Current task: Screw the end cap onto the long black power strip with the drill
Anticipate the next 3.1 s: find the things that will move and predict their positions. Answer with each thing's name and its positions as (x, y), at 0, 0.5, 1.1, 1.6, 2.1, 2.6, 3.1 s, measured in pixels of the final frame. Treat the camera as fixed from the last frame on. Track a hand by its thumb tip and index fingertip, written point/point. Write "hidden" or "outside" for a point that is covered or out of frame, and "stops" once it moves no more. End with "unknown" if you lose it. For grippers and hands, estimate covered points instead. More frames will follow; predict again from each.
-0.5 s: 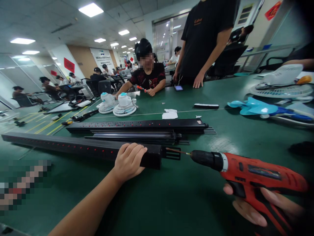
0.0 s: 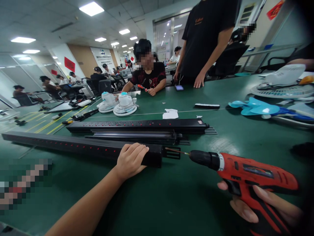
left hand: (150, 163)/(148, 149) (151, 163)/(148, 148) (150, 160)/(148, 146) (149, 158)/(148, 146) (145, 160)/(148, 148) (143, 162)/(152, 148) (141, 163)/(152, 149)
right hand: (252, 186)/(225, 188) (250, 190)/(222, 181) (249, 189)/(223, 176) (245, 187)/(221, 176) (244, 186)/(220, 176) (242, 185)/(220, 176) (242, 185)/(221, 176)

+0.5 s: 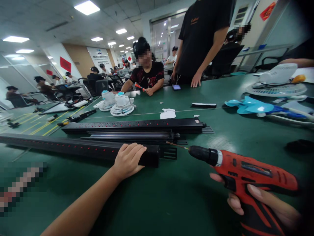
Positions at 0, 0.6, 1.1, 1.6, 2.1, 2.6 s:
long black power strip: (80, 148) (80, 146) (78, 146) (75, 148) (73, 149) (72, 150)
red and black cordless drill: (248, 177) (249, 177) (246, 176) (243, 175) stops
left hand: (148, 164)/(146, 148) (148, 161)/(145, 147) (147, 159)/(145, 147) (143, 161)/(146, 149) (141, 163)/(149, 148) (139, 164)/(149, 149)
right hand: (246, 188)/(219, 180) (246, 187)/(221, 175) (242, 186)/(218, 175) (241, 185)/(217, 175) (239, 184)/(217, 175) (238, 184)/(218, 175)

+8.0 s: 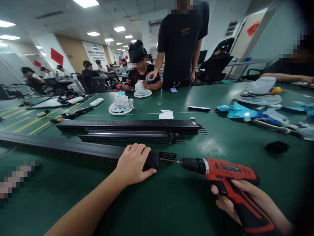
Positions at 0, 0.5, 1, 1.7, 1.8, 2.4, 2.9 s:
red and black cordless drill: (227, 176) (228, 177) (231, 178) (234, 175) (234, 173) (232, 176) (233, 176)
right hand: (228, 182)/(215, 188) (231, 183)/(217, 189) (237, 184)/(221, 191) (241, 178)/(216, 181) (242, 175)/(218, 180) (236, 178)/(218, 192) (246, 181)/(221, 190)

